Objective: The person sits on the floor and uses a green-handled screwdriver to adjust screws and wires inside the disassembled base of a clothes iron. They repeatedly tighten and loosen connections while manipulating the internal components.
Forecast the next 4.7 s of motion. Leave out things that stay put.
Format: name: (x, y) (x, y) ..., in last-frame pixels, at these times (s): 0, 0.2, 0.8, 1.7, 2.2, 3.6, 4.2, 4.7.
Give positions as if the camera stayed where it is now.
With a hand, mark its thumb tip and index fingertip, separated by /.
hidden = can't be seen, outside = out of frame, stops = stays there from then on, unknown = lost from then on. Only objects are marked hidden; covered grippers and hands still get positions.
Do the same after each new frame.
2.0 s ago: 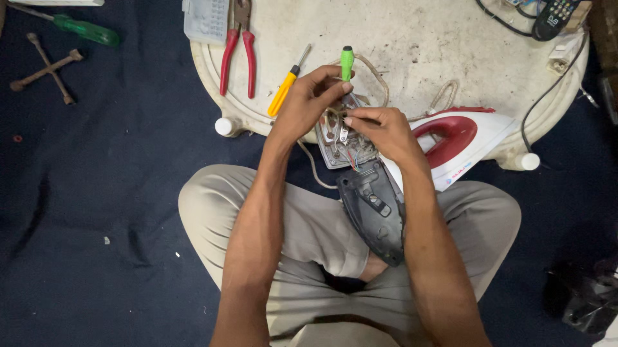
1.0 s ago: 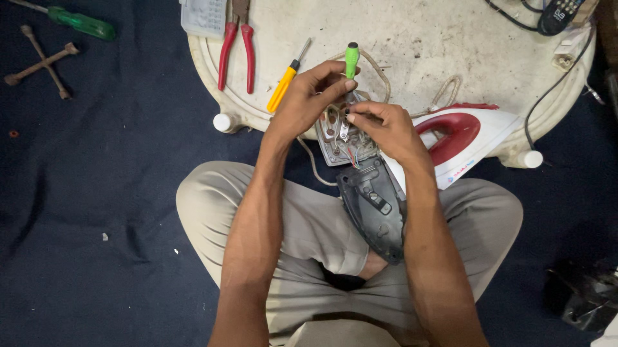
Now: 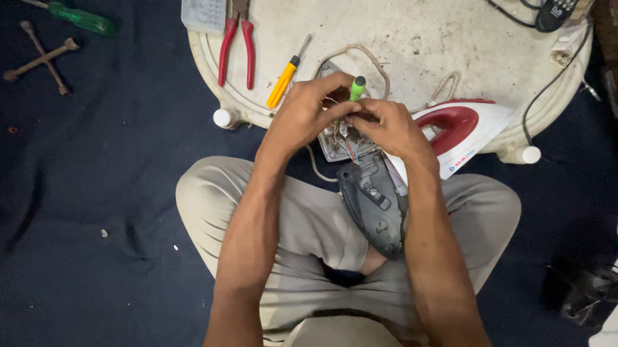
light green-handled screwdriver: (355, 93) (355, 99) (356, 101) (351, 99) (356, 99) (355, 103) (349, 105) (354, 104)
metal iron base with wiring: (343, 121) (343, 119) (343, 121) (341, 117) (341, 114) stops

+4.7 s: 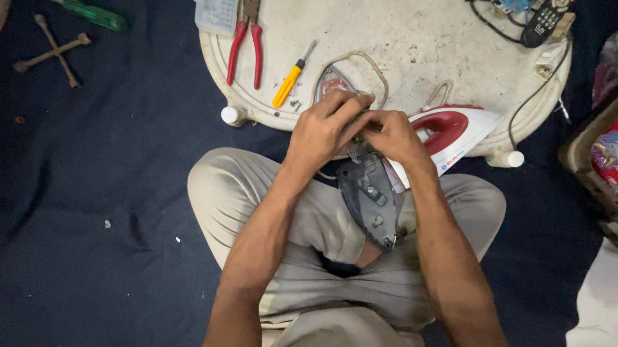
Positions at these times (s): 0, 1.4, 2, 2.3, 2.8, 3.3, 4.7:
light green-handled screwdriver: (363, 111) (358, 116) (360, 115) (359, 117) stops
metal iron base with wiring: (346, 118) (348, 117) (346, 120) (342, 127) (340, 129) (338, 127) (341, 124)
left hand: (368, 116)/(369, 98) (368, 124)/(361, 108) (358, 124)/(363, 102) (362, 126)/(359, 103) (360, 133)/(358, 111) (364, 135)/(361, 116) (365, 119)/(368, 106)
right hand: (360, 129)/(358, 124) (357, 131)/(357, 117) (354, 132)/(360, 120) (354, 131)/(360, 119) (349, 159)/(347, 117) (346, 154)/(346, 119) (348, 139)/(348, 129)

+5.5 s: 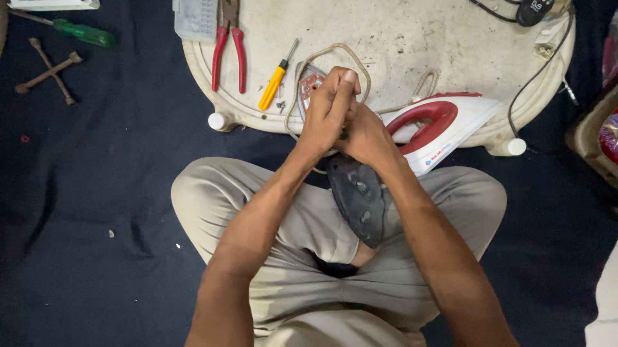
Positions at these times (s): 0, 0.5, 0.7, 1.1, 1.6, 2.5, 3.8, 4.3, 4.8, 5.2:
light green-handled screwdriver: (342, 118) (339, 121) (339, 122) (341, 123) (343, 124) (344, 130) (348, 103) (339, 118) (346, 116) (346, 112)
left hand: (349, 78)/(355, 93) (361, 87)/(361, 107) (335, 71)/(341, 86) (345, 97)/(355, 99) (340, 103)/(356, 95) (350, 74)/(352, 93) (301, 76)/(313, 78) (314, 106)/(311, 100) (323, 109)/(311, 89) (324, 110)/(312, 89)
right hand: (331, 140)/(335, 115) (326, 146)/(336, 117) (330, 140)/(330, 99) (334, 136)/(335, 105) (331, 132)/(337, 118) (330, 140)/(332, 100) (338, 108)/(341, 89) (313, 98)/(330, 120) (317, 105)/(340, 121) (321, 109)/(342, 119)

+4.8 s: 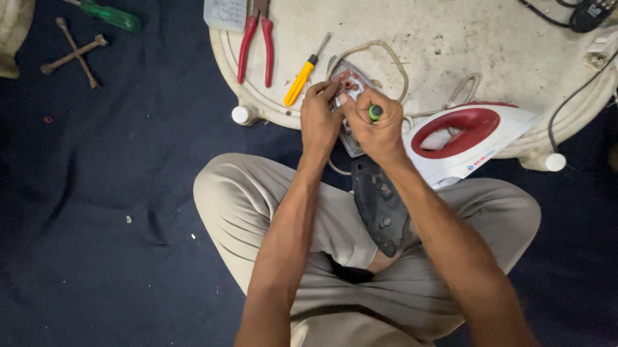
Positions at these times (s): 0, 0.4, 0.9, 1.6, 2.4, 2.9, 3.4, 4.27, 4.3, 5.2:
light green-handled screwdriver: (375, 114) (374, 108) (375, 110) (382, 108) (391, 107) (383, 105) (385, 97) (388, 102) (387, 99) (368, 114)
right hand: (344, 99)/(367, 118) (347, 104)/(369, 116) (341, 98)/(364, 116) (377, 86)/(368, 97) (369, 86)/(384, 114) (357, 93)/(379, 115) (353, 97)/(386, 113) (365, 84)/(382, 116) (364, 82)/(382, 115) (375, 103)/(366, 104)

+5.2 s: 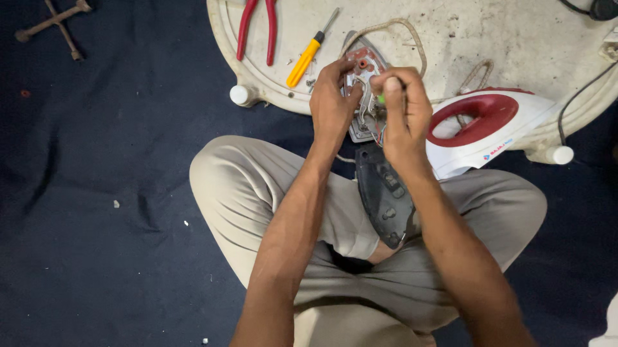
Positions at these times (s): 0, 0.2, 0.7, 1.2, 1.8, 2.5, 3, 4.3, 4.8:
light green-handled screwdriver: (383, 97) hidden hidden hidden (388, 97) (390, 103) (411, 91) (388, 102) (399, 104)
right hand: (393, 86)/(381, 87) (404, 80)/(383, 89) (404, 63)/(389, 95) (398, 62)/(390, 99) (412, 83)/(386, 90) (374, 77)/(379, 106) (374, 81)/(404, 105) (369, 73)/(377, 105) (375, 78)/(391, 110)

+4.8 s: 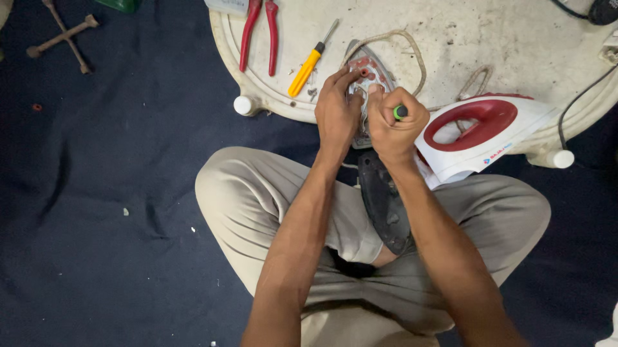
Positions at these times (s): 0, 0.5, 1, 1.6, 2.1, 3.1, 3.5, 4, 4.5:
light green-handled screwdriver: (399, 113) (399, 109) (402, 104) (413, 95) (397, 89) (393, 107) (382, 106) (371, 100) (388, 110)
left hand: (358, 94)/(357, 71) (358, 94)/(356, 71) (356, 95)/(355, 71) (360, 95)/(357, 71) (381, 109)/(386, 79) (390, 120)/(399, 87) (388, 114)/(380, 92) (379, 109)/(366, 86) (388, 118)/(393, 94)
right hand: (374, 88)/(390, 119) (369, 91)/(389, 119) (368, 93)/(392, 117) (383, 89)/(404, 102) (385, 88)/(377, 56) (384, 127)/(384, 100) (377, 131)/(379, 96) (382, 125)/(378, 104) (384, 117)/(384, 99)

